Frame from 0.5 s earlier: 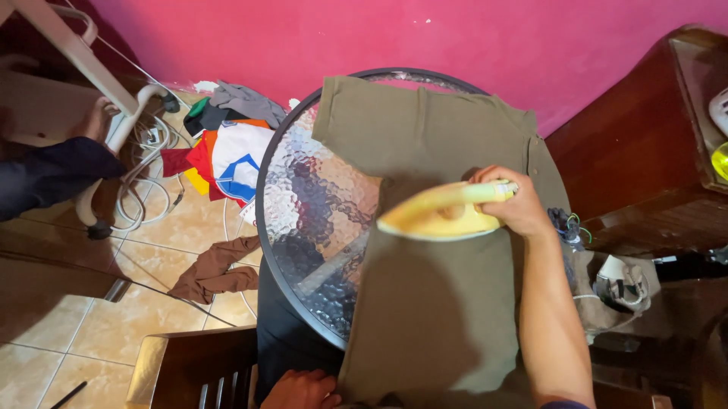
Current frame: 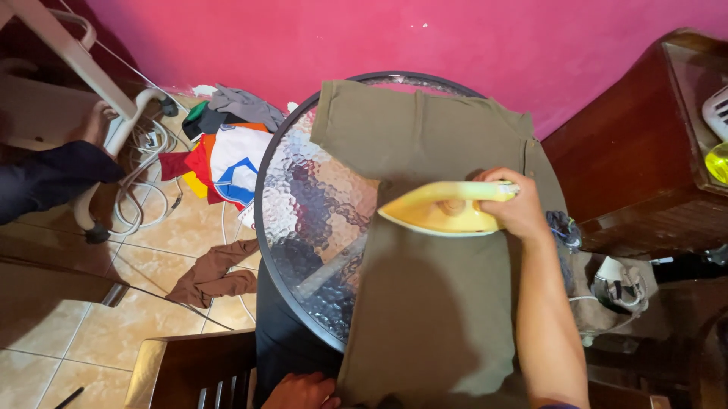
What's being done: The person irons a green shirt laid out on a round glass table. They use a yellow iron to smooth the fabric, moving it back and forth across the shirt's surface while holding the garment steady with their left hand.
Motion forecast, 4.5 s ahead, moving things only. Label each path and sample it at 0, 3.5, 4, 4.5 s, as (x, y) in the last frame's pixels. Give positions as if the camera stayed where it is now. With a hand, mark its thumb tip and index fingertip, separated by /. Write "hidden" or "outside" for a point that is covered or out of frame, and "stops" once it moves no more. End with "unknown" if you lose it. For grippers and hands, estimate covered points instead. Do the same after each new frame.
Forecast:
yellow iron: (446, 210) (540, 173) (611, 327) (594, 328)
olive green shirt: (437, 243) (437, 243) (450, 248) (460, 222)
right hand: (478, 206)/(483, 188) (554, 178)/(579, 180) (609, 360)/(629, 374) (597, 364)/(616, 374)

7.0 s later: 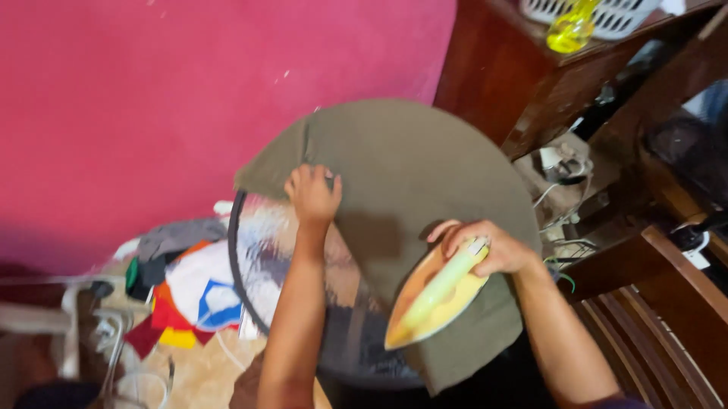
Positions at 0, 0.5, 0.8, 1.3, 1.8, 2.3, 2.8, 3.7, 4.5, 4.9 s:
yellow iron: (436, 293) (427, 281) (412, 237) (416, 257) (441, 313) (469, 242) (448, 269) (460, 315) (465, 317) (477, 322)
olive green shirt: (421, 214) (418, 214) (408, 201) (425, 219) stops
left hand: (338, 181)/(326, 181) (315, 178)/(288, 162) (325, 181)/(288, 159) (331, 187)/(291, 157) (339, 245)/(320, 224) outside/(448, 361) (404, 388)/(427, 378) (394, 380)/(419, 377) (405, 389)/(411, 336) (406, 391)/(409, 335)
right hand: (475, 278)/(447, 258) (447, 269)/(443, 241) (438, 248)/(448, 214) (440, 268)/(448, 233) (469, 304)/(458, 269) (496, 240)/(510, 220) (479, 259)/(478, 233) (487, 299)/(480, 274) (491, 306)/(477, 271) (499, 307)/(484, 272)

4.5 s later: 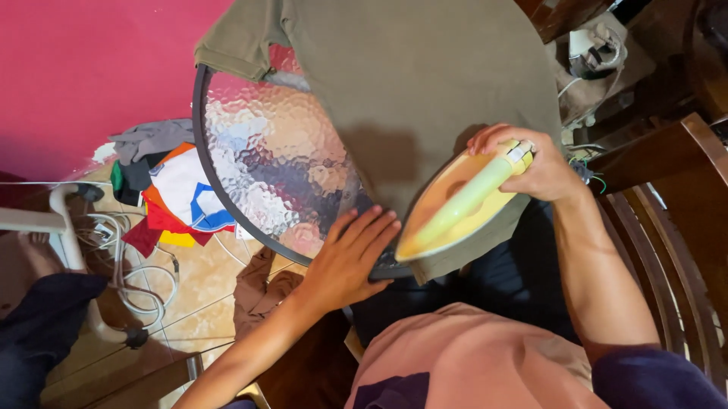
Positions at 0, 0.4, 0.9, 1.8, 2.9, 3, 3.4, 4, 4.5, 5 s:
yellow iron: (461, 204) (474, 209) (473, 203) (442, 171) (394, 130) (397, 112) (391, 108) (385, 134) (397, 124) (375, 43)
left hand: (392, 276)/(400, 223) (393, 278)/(398, 224) (392, 276)/(400, 247) (398, 279)/(411, 259) (395, 280)/(408, 259) (397, 277)/(411, 259) (384, 286)/(411, 236) (404, 274)/(421, 221) (384, 280)/(407, 226) (405, 291)/(427, 239)
right hand: (492, 191)/(480, 153) (500, 191)/(488, 154) (501, 185)/(496, 149) (462, 150)/(456, 116) (422, 154)/(432, 110) (417, 140)/(434, 98) (427, 134)/(423, 96) (415, 111)/(389, 99) (432, 105)/(408, 88) (405, 43)/(407, 20)

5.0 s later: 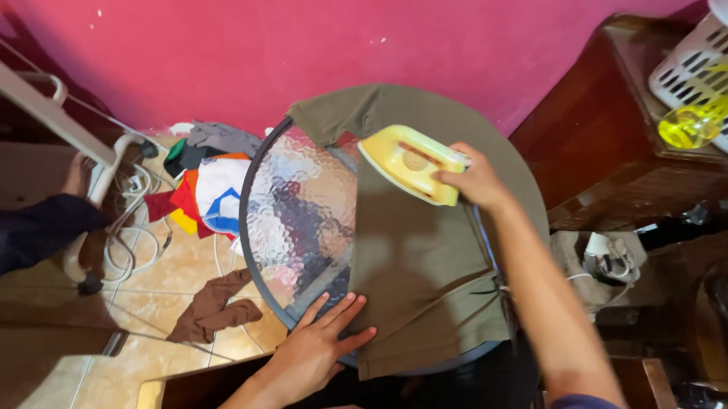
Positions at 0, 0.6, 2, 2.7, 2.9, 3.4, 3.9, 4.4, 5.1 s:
yellow iron: (414, 165) (491, 226) (430, 199) (420, 217) (417, 193) (418, 199) (421, 194) (437, 204) (409, 224)
left hand: (334, 368)/(374, 331) (364, 394)/(365, 338) (360, 367)/(371, 357) (374, 380)/(381, 316) (369, 370)/(376, 317) (361, 365)/(369, 331) (356, 383)/(370, 331) (357, 385)/(369, 334) (359, 388)/(363, 344)
right hand: (435, 176)/(444, 161) (522, 229)/(523, 214) (458, 204)/(458, 187) (452, 210)/(443, 187) (444, 187)/(450, 169) (449, 193)/(447, 176) (452, 189)/(454, 172) (470, 194)/(466, 165) (441, 216)/(435, 190)

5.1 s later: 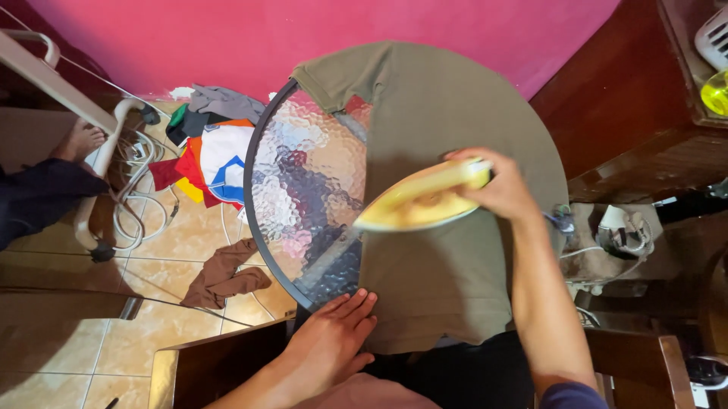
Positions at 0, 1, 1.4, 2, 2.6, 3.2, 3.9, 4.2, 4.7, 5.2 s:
yellow iron: (423, 198) (430, 145) (408, 168) (406, 161) (413, 201) (430, 217) (417, 230) (447, 172) (432, 157) (462, 213)
left hand: (368, 360)/(373, 317) (367, 362)/(368, 329) (367, 370)/(367, 331) (364, 375)/(368, 334) (364, 374)/(367, 332) (355, 302)/(354, 284) (363, 318)/(340, 252) stops
right hand: (458, 189)/(452, 161) (456, 165)/(474, 135) (440, 184)/(448, 147) (432, 183)/(446, 149) (456, 209)/(449, 169) (468, 213)/(452, 174) (452, 226)/(436, 188) (481, 164)/(489, 142) (463, 164)/(477, 137) (498, 205)/(492, 168)

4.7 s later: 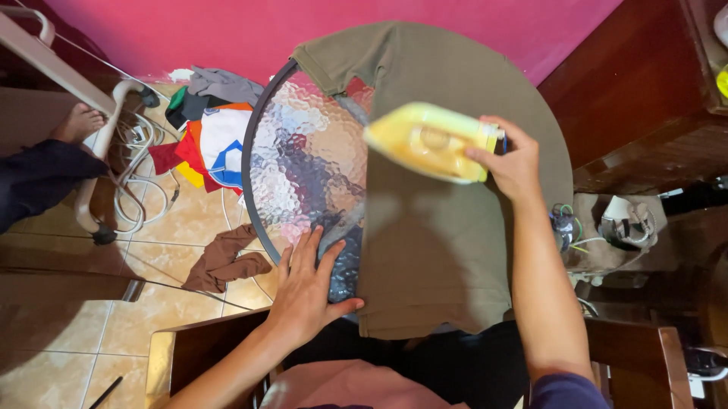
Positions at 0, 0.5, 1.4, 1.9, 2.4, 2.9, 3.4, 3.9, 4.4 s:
yellow iron: (433, 142) (463, 200) (432, 270) (468, 241) (445, 190) (425, 219) (449, 203) (419, 212) (414, 228)
olive green shirt: (449, 182) (449, 182) (449, 182) (451, 179) (450, 162) stops
left hand: (361, 303)/(341, 242) (361, 302)/(340, 242) (383, 226)/(385, 192) (418, 141)/(393, 94) (406, 86)/(371, 52) (349, 193)/(339, 157) (354, 195)/(346, 158) stops
right hand: (465, 150)/(480, 122) (500, 192)/(495, 154) (470, 274)/(474, 231) (492, 247)/(515, 213) (477, 196)/(492, 164) (457, 225)/(469, 202) (484, 198)/(498, 176) (447, 208)/(451, 183) (445, 220)/(447, 200)

